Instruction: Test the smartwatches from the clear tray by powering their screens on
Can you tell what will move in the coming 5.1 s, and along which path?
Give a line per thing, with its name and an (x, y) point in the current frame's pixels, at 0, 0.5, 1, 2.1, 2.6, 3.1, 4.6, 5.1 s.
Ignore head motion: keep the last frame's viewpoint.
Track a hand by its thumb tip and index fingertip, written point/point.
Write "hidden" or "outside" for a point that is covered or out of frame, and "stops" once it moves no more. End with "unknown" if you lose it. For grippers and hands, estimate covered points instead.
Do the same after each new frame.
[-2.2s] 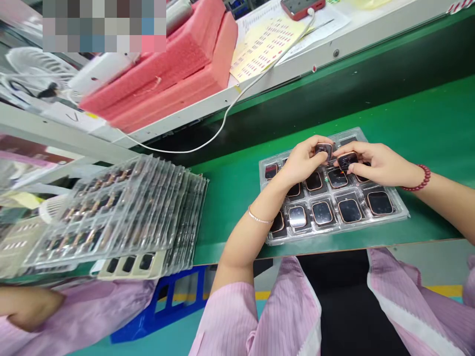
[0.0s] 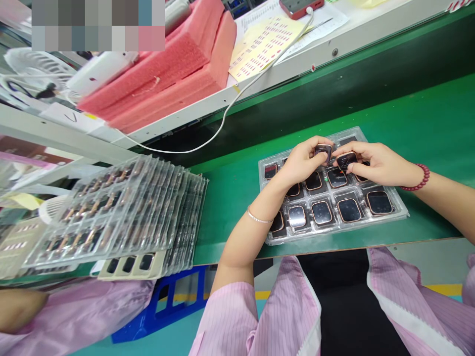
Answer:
rose-gold square smartwatch: (324, 151) (324, 151) (320, 146) (318, 135) (324, 146) (326, 151) stops
rose-gold square smartwatch: (346, 160) (345, 160) (347, 155) (360, 130) (354, 151) (352, 155) stops
left hand: (327, 156)/(333, 147) (327, 156)/(333, 147) (325, 158)/(327, 134) (323, 132)/(328, 137) (327, 159)/(329, 139) (329, 161)/(335, 142) (332, 161)/(337, 146) (331, 161)/(337, 146)
right hand: (346, 169)/(332, 158) (346, 169)/(332, 159) (344, 169)/(331, 151) (364, 132)/(350, 131) (347, 164)/(340, 149) (347, 166)/(337, 155) (342, 171)/(337, 158) (345, 168)/(338, 159)

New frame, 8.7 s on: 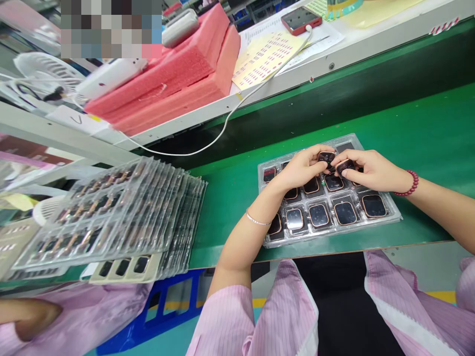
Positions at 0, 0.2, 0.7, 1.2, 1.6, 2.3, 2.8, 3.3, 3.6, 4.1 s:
rose-gold square smartwatch: (344, 167) (344, 167) (344, 167) (344, 167) (344, 168) (345, 167) (346, 166) (344, 158) stops
right hand: (340, 174)/(332, 169) (339, 174)/(332, 169) (340, 175)/(332, 169) (341, 173)/(331, 169) (341, 174)/(332, 169) (340, 174)/(332, 169) (342, 171)/(331, 166) (348, 169)/(334, 154) stops

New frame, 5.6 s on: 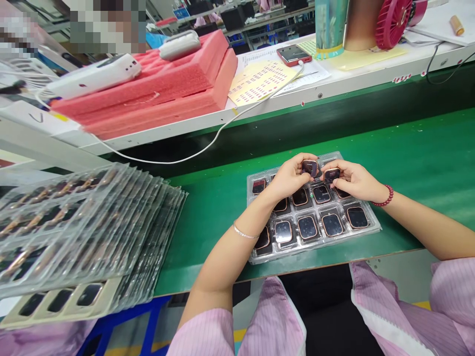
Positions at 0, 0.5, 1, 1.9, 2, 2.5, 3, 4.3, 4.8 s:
rose-gold square smartwatch: (310, 168) (326, 212) outside (293, 185) (293, 181) (291, 176) (281, 172) (287, 177) (285, 177)
rose-gold square smartwatch: (332, 175) (336, 177) (344, 180) hidden hidden hidden (308, 165) (308, 175) (307, 174)
left hand: (310, 179)/(317, 160) (312, 243)/(345, 203) unknown
right hand: (333, 184)/(321, 173) (331, 182)/(324, 172) (355, 173)/(329, 164) unknown

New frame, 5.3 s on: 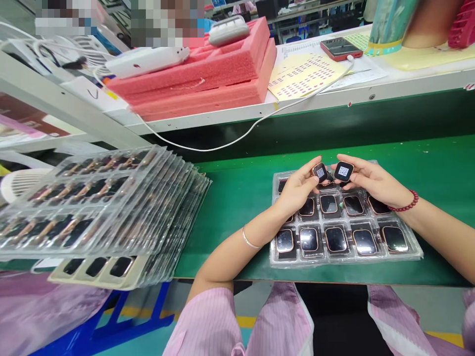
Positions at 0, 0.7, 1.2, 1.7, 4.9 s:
rose-gold square smartwatch: (320, 173) (322, 181) (322, 180) (320, 179) (345, 176)
rose-gold square smartwatch: (343, 172) (342, 181) (340, 182) (347, 180) (356, 168)
left hand: (321, 179)/(322, 158) (334, 189)/(333, 168) (333, 188)/(329, 171) (326, 185)/(325, 170) unknown
right hand: (344, 176)/(334, 157) (343, 186)/(337, 172) (341, 188)/(333, 174) (342, 183)/(332, 172) (356, 172)/(351, 159)

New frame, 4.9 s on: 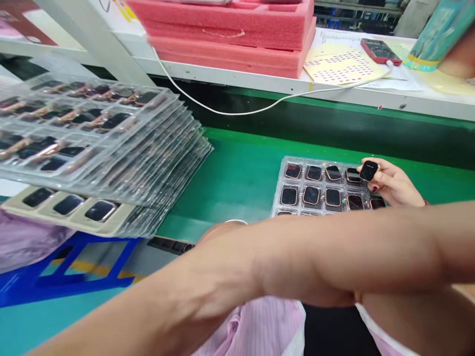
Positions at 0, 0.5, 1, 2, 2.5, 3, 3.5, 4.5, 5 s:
rose-gold square smartwatch: (369, 170) (368, 170) (366, 170) (376, 181) stops
rose-gold square smartwatch: (289, 196) (289, 196) (290, 195) (290, 192) (310, 168) (320, 176) (316, 173) (314, 184) (316, 184)
rose-gold square smartwatch: (312, 195) (312, 195) (312, 196) (312, 198) (314, 200) (348, 184) (338, 176) (352, 186) (347, 187)

